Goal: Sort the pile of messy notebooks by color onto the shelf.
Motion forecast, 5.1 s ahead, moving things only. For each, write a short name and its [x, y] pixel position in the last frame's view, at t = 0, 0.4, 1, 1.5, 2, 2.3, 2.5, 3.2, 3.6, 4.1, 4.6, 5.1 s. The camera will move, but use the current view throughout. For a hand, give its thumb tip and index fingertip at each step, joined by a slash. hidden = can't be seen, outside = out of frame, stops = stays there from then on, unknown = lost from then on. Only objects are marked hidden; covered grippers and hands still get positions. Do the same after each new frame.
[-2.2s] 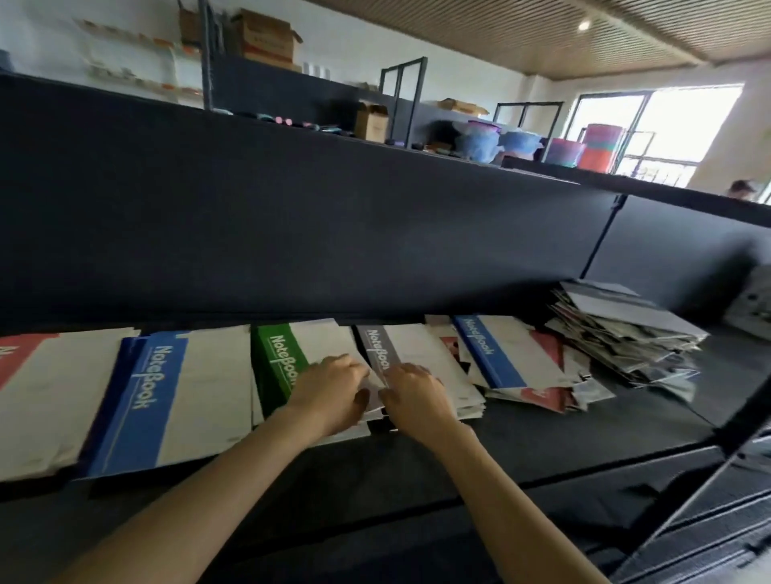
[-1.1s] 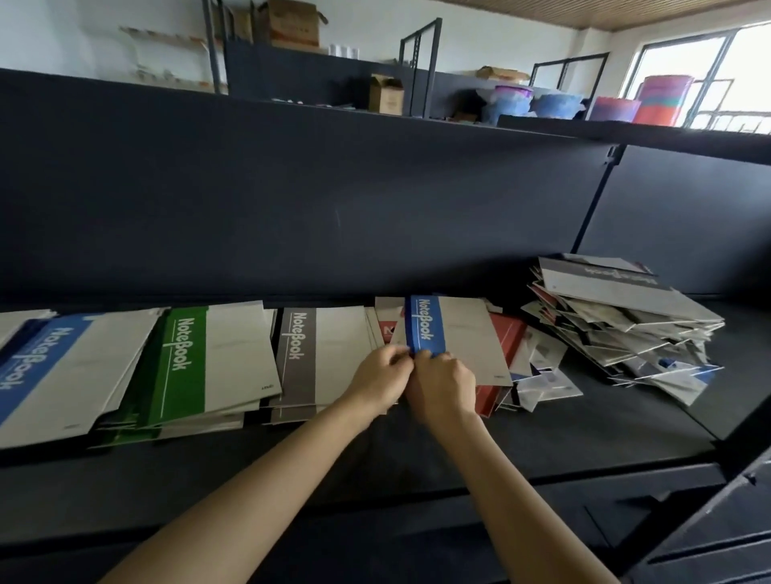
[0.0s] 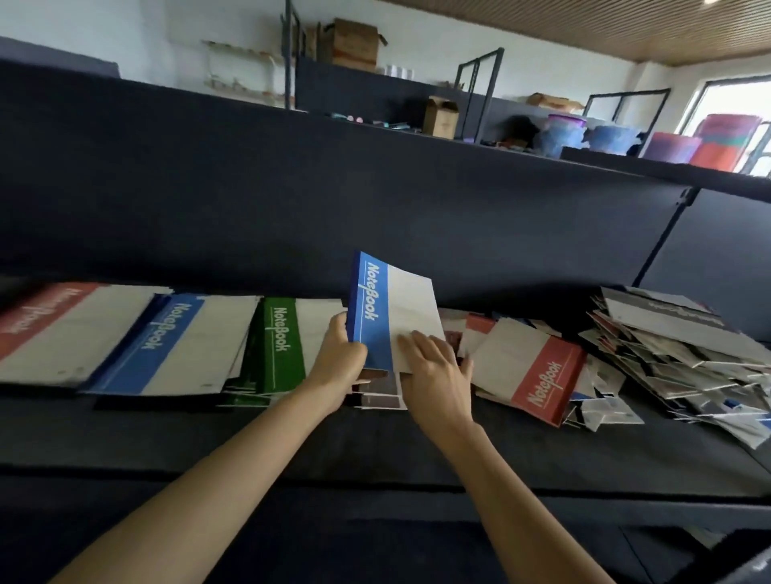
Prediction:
blue and white notebook: [395, 313] [263, 315] [216, 332] [203, 336] stops
red and white notebook: [525, 368] [525, 368] [525, 368] [525, 368] [525, 368] [521, 362] [520, 364] [530, 368] [532, 372] [534, 353] [504, 335] [442, 306]
left hand: [364, 344]/[357, 310] [209, 329]/[218, 285] [165, 369]/[169, 343] [239, 364]/[244, 357] [415, 375]/[424, 344] [470, 374]/[476, 350] [478, 372]/[480, 356] [494, 392]/[503, 381] [526, 404]/[535, 386] [530, 424]/[540, 397] [399, 283]/[442, 319] [428, 312]/[432, 306]
right hand: [403, 363]/[399, 321] [272, 412]/[256, 363] [161, 383]/[186, 367] [245, 375]/[244, 377] [432, 373]/[429, 356] [490, 391]/[499, 370] [503, 389]/[502, 371] [531, 384]/[537, 368] [575, 398]/[586, 384] [589, 379]/[605, 357] [572, 350]/[562, 336] [521, 332]/[520, 306]

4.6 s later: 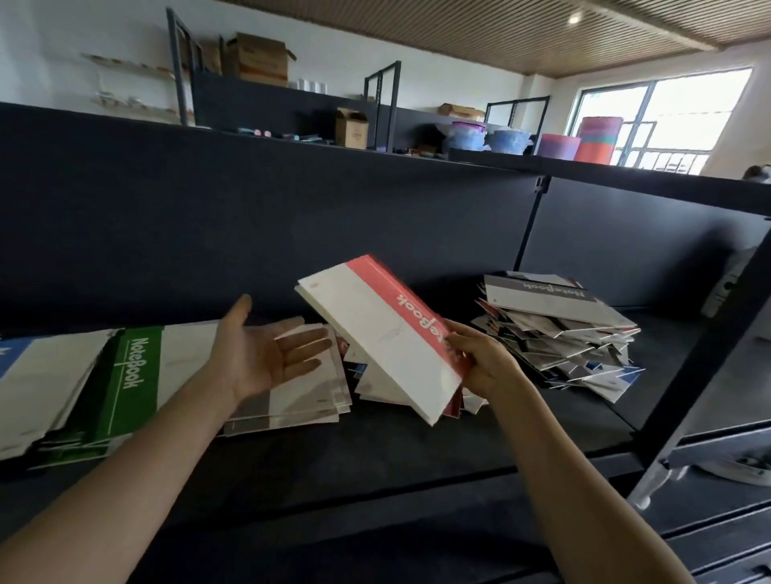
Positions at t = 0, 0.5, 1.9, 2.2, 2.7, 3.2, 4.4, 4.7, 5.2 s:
red and white notebook: [388, 334] [316, 312] [30, 367] outside outside outside stops
red and white notebook: [392, 388] [392, 388] [392, 388] [392, 388] [392, 388] [392, 388] [409, 358] [415, 352] [413, 348]
left hand: [255, 294]/[311, 326] [292, 321]/[294, 314] outside/[3, 332] outside outside outside [370, 395]/[380, 378] [389, 386]/[396, 373] [408, 358]/[408, 356]
right hand: [443, 339]/[435, 326] [395, 328]/[395, 302] [79, 384]/[41, 377] outside outside outside [396, 405]/[399, 376] [414, 406]/[417, 371] [427, 383]/[418, 375]

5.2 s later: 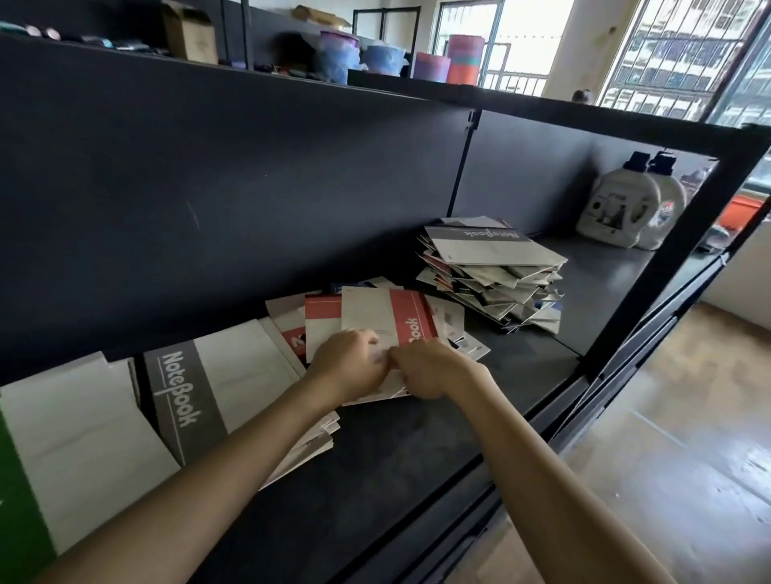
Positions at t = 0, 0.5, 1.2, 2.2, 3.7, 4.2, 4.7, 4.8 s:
red and white notebook: [385, 331] [405, 301] [376, 379] outside outside outside stops
left hand: [388, 347]/[381, 341] [310, 298]/[324, 307] [297, 382]/[322, 345] outside unknown
right hand: [409, 367]/[393, 357] [434, 340]/[430, 337] [430, 313]/[426, 321] outside unknown

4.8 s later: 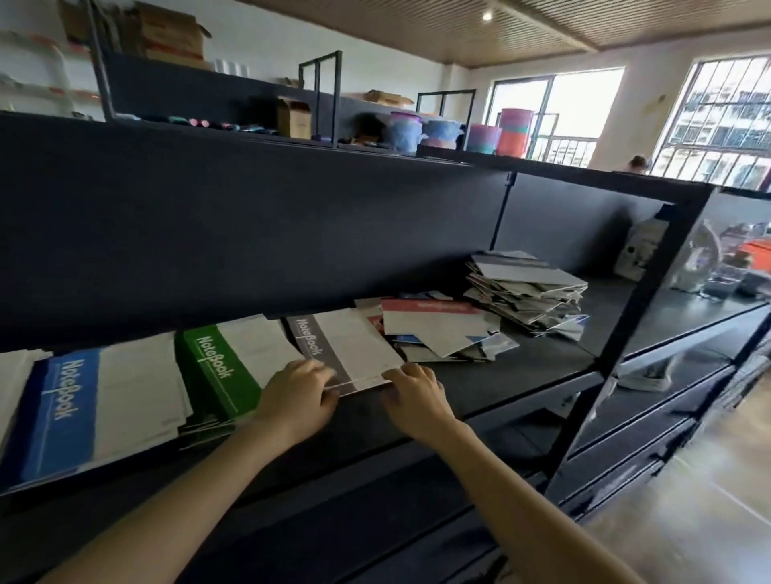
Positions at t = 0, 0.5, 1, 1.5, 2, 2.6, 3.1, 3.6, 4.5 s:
red and white notebook: [434, 324] [434, 324] [432, 315] [441, 311] [428, 313] [415, 332] [333, 325] [115, 354] outside
left hand: [339, 380]/[340, 361] [411, 361]/[408, 346] [400, 320]/[390, 314] [420, 321]/[416, 318] [389, 287]/[395, 302] [379, 338]/[380, 316] [333, 364]/[328, 343] [111, 414]/[99, 369] outside
right hand: [384, 390]/[382, 365] [434, 390]/[432, 370] [429, 342]/[427, 324] [426, 326]/[431, 315] [438, 333]/[437, 320] [429, 371]/[410, 349] [355, 379]/[337, 358] [143, 419]/[123, 411] outside

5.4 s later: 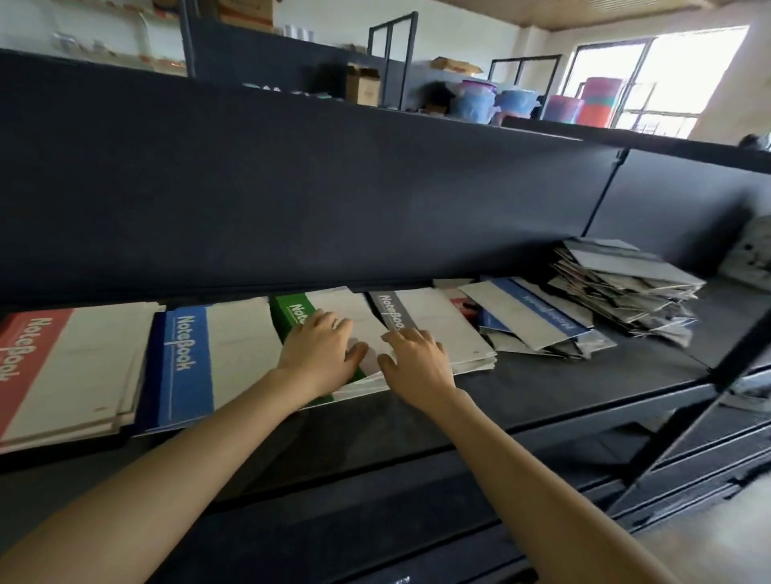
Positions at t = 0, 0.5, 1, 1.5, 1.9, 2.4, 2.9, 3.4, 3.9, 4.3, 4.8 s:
blue and white notebook: [525, 312] [525, 312] [509, 308] [495, 263] [452, 270] [443, 276] [389, 280] [286, 295] [226, 341] [231, 349] [219, 355]
left hand: [367, 337]/[352, 318] [480, 333]/[462, 315] [502, 329]/[486, 313] [464, 282]/[478, 295] [420, 261]/[448, 268] [432, 284]/[432, 267] [398, 298]/[375, 270] [258, 312]/[250, 289] [183, 371]/[181, 345] [203, 388]/[188, 366] [329, 349]/[315, 341]
right hand: [380, 352]/[381, 332] [489, 342]/[488, 326] [527, 350]/[521, 329] [569, 281]/[555, 277] [552, 272]/[533, 264] [541, 290]/[520, 264] [438, 305]/[413, 291] [326, 327]/[292, 304] [230, 379]/[216, 368] [217, 388]/[221, 387] [331, 347]/[334, 344]

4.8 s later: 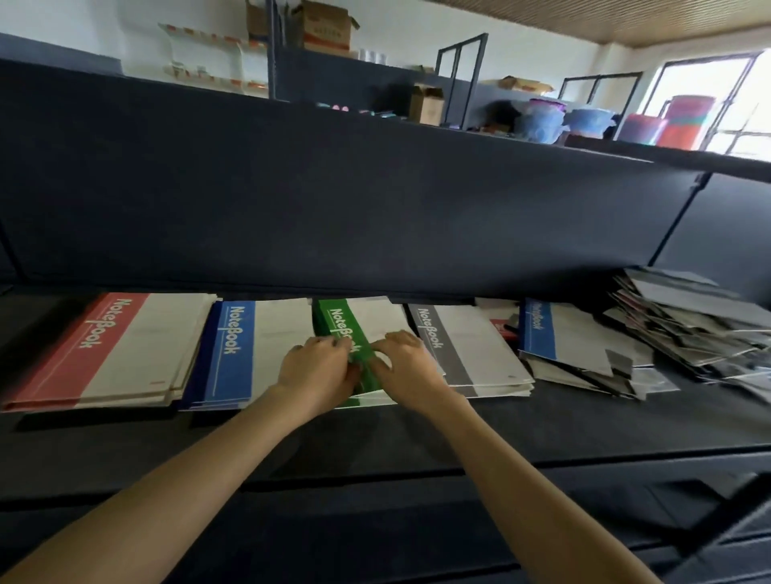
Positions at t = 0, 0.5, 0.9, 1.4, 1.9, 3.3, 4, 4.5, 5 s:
blue and white notebook: [564, 336] [564, 336] [564, 336] [568, 334] [566, 333] [532, 331] [329, 309] [266, 335] [264, 345]
left hand: [360, 354]/[348, 345] [481, 361]/[466, 356] [532, 368]/[524, 343] [556, 357]/[531, 330] [558, 346]/[526, 338] [513, 346]/[493, 325] [326, 353]/[313, 318] [262, 381]/[253, 343] [261, 385]/[251, 356]
right hand: [363, 353]/[367, 351] [502, 368]/[504, 349] [556, 376]/[558, 355] [565, 374]/[570, 363] [569, 379]/[573, 363] [544, 367]/[528, 333] [346, 368]/[330, 350] [269, 383]/[265, 357] [270, 383]/[265, 360]

